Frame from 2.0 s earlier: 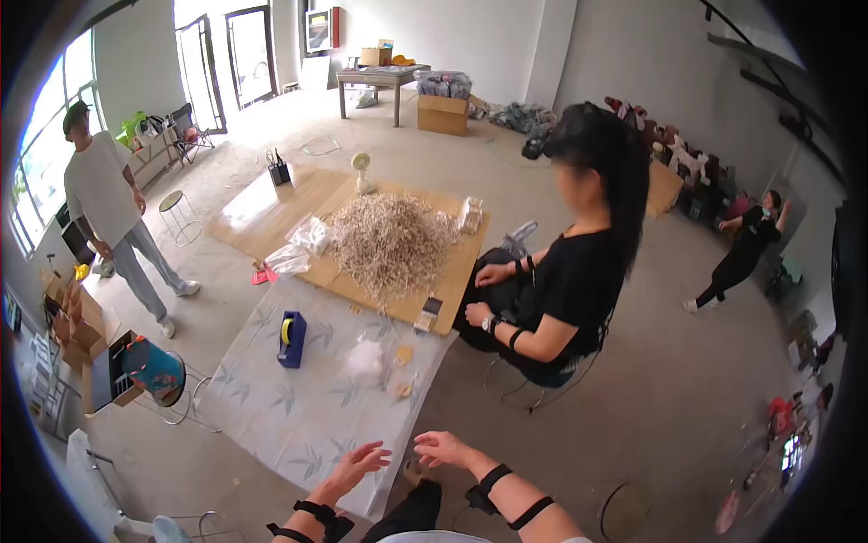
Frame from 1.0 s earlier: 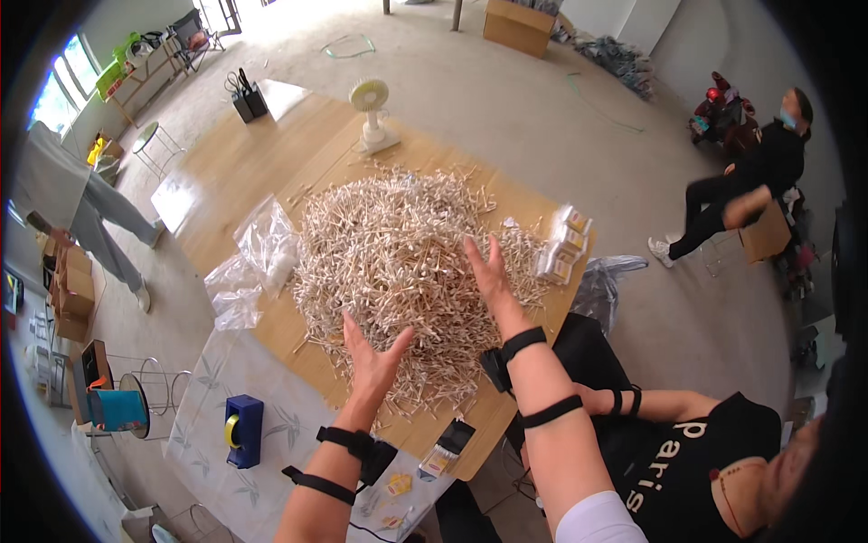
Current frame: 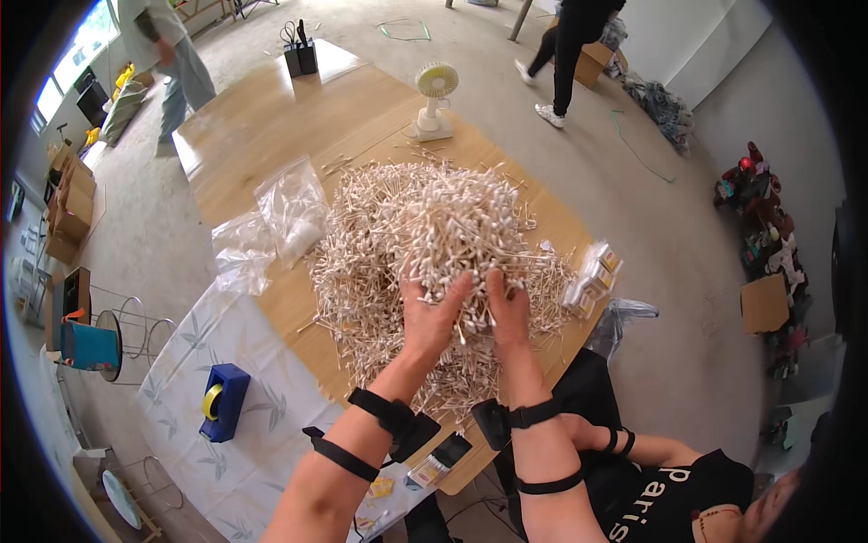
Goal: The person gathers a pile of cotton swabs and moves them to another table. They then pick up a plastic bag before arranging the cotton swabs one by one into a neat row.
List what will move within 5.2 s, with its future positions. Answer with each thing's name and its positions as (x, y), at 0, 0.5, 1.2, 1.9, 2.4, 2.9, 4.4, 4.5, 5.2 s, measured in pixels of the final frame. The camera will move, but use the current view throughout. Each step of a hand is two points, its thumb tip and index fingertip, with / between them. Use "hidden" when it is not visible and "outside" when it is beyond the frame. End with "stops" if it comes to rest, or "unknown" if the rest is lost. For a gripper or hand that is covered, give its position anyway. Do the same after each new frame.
left hand: (465, 274)/(429, 261) (467, 296)/(431, 264) unknown
right hand: (483, 268)/(498, 262) (498, 283)/(517, 258) unknown

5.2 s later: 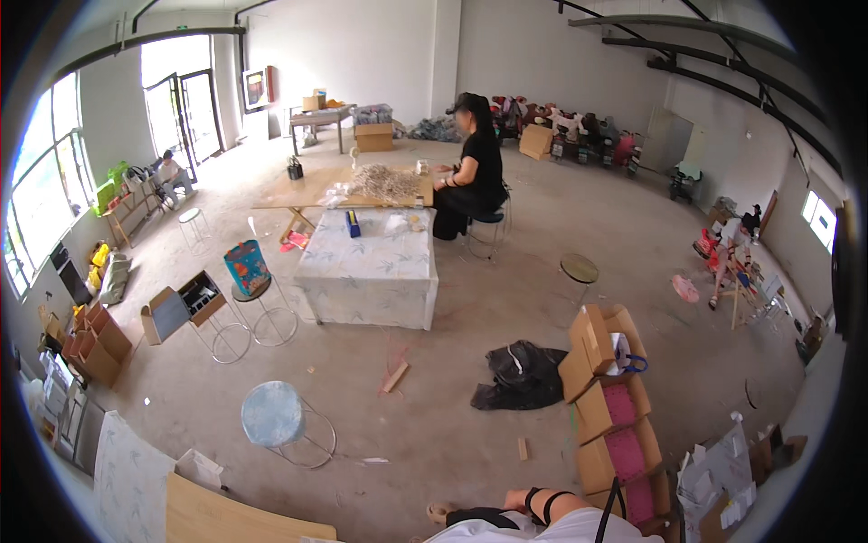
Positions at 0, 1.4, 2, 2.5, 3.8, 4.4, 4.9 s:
left hand: outside (370, 398)/(372, 400) (366, 300)/(358, 304) (415, 327)/(410, 337) (387, 218)/(387, 226) (378, 181)/(378, 191) (367, 175)/(370, 181)
right hand: (499, 509)/(505, 509) (530, 409)/(529, 423) (479, 310)/(482, 316) (511, 297)/(516, 304) (433, 234)/(432, 240) (413, 158)/(412, 162) (385, 149)/(398, 153)

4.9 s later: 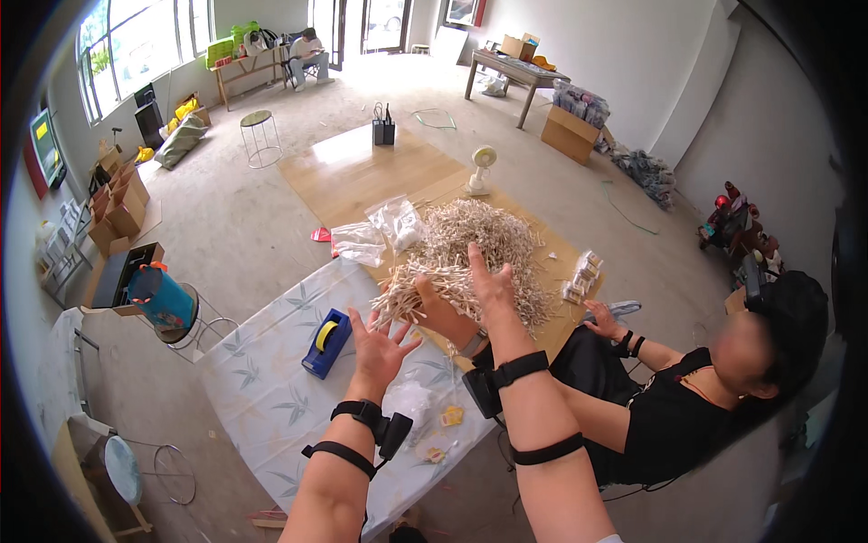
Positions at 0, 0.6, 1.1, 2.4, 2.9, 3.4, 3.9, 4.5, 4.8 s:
small handful of cotton swabs: (414, 289) (411, 303) (437, 289) (112, 437) hidden hidden hidden hidden hidden
left hand: (348, 309)/(380, 306) (375, 294)/(382, 280) (399, 278)/(415, 262) (88, 449)/(83, 421) unknown
right hand: (466, 248)/(512, 264) (431, 272)/(430, 270) (453, 256)/(452, 252) (94, 425)/(91, 424) unknown

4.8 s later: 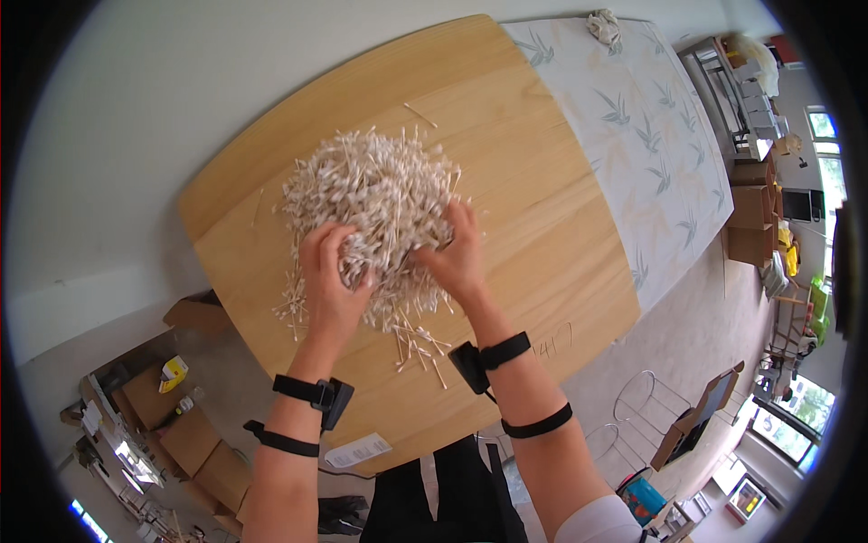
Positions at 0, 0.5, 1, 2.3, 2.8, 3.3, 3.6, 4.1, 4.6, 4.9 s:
large bunch of cotton swabs: (372, 210) (376, 215) (385, 213) (392, 231) (393, 240) (401, 244) stops
left hand: (364, 277)/(342, 235) (364, 334)/(359, 304) (386, 299)/(378, 275) (350, 311)/(351, 281) (363, 330)/(359, 288) (353, 301)/(345, 269) (364, 330)/(331, 280) (376, 405)/(378, 397) (387, 424)/(390, 399) (348, 491)/(353, 474)
right hand: (417, 248)/(450, 198) (434, 271)/(472, 220) (434, 277)/(452, 251) (457, 279)/(474, 243) (454, 310)/(479, 266) (461, 282)/(469, 259) (454, 308)/(497, 263) (487, 358)/(510, 340) (482, 394)/(485, 384) (448, 487)/(455, 477)

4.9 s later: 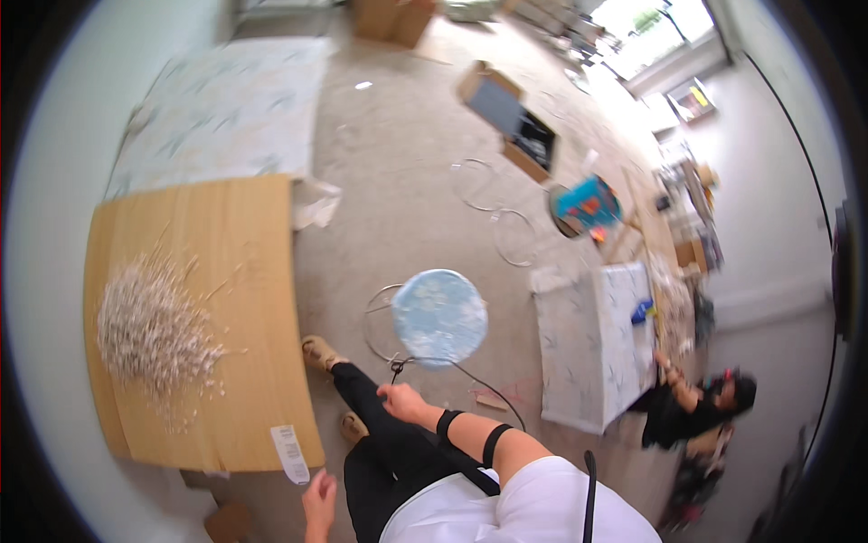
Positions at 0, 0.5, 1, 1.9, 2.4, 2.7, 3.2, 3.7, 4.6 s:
stack of clear plastic bags: hidden (637, 348) (637, 348) (637, 348) (637, 348) (637, 348) (637, 348) (640, 352) (637, 385)
left hand: (332, 489)/(323, 475) (354, 486)/(341, 460) (544, 430)/(553, 404) (502, 415)/(486, 408) (568, 437)/(555, 432) (576, 433)/(564, 430) (576, 437)/(564, 436) (583, 430)/(572, 427) (636, 369)/(631, 371)
right hand: (380, 404)/(374, 393) (488, 441)/(487, 433) (549, 416)/(523, 413) (603, 417)/(598, 416) (623, 373)/(625, 378) (618, 364)/(620, 367) (631, 351)/(645, 354) (642, 356)/(642, 358) (643, 383)/(641, 379)

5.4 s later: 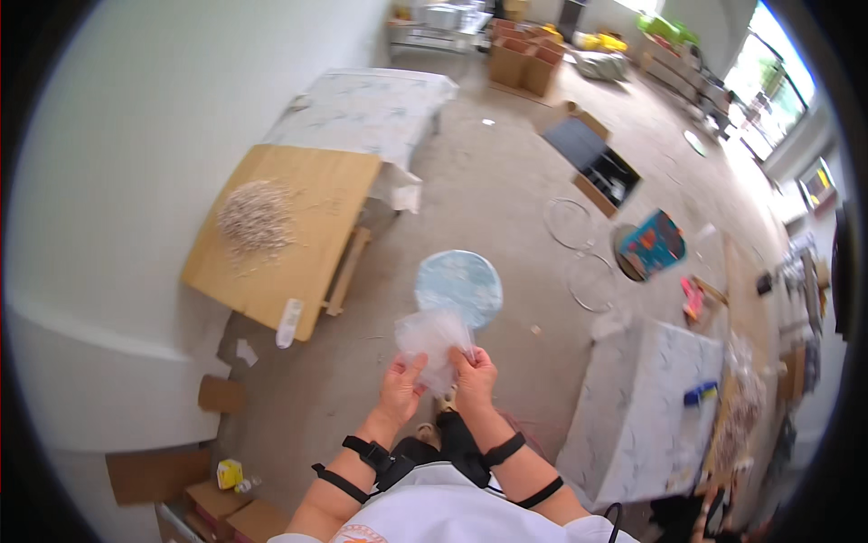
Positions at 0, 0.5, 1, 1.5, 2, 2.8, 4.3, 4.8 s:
stack of clear plastic bags: (434, 343) (345, 345) (280, 304) (276, 306) (276, 306) (276, 306) hidden hidden
left hand: (421, 360)/(418, 348) (331, 349)/(332, 344) (271, 301)/(273, 306) (322, 418)/(318, 412) (359, 385)/(379, 403) (414, 351)/(414, 361) (409, 354)/(397, 371) (413, 354)/(399, 371)
right hand: (453, 352)/(460, 351) (348, 338)/(354, 335) (366, 310)/(372, 311) (526, 377)/(533, 368) (624, 189)/(607, 194) (436, 284)/(429, 287) (447, 331)/(446, 332) (435, 335)/(433, 334)

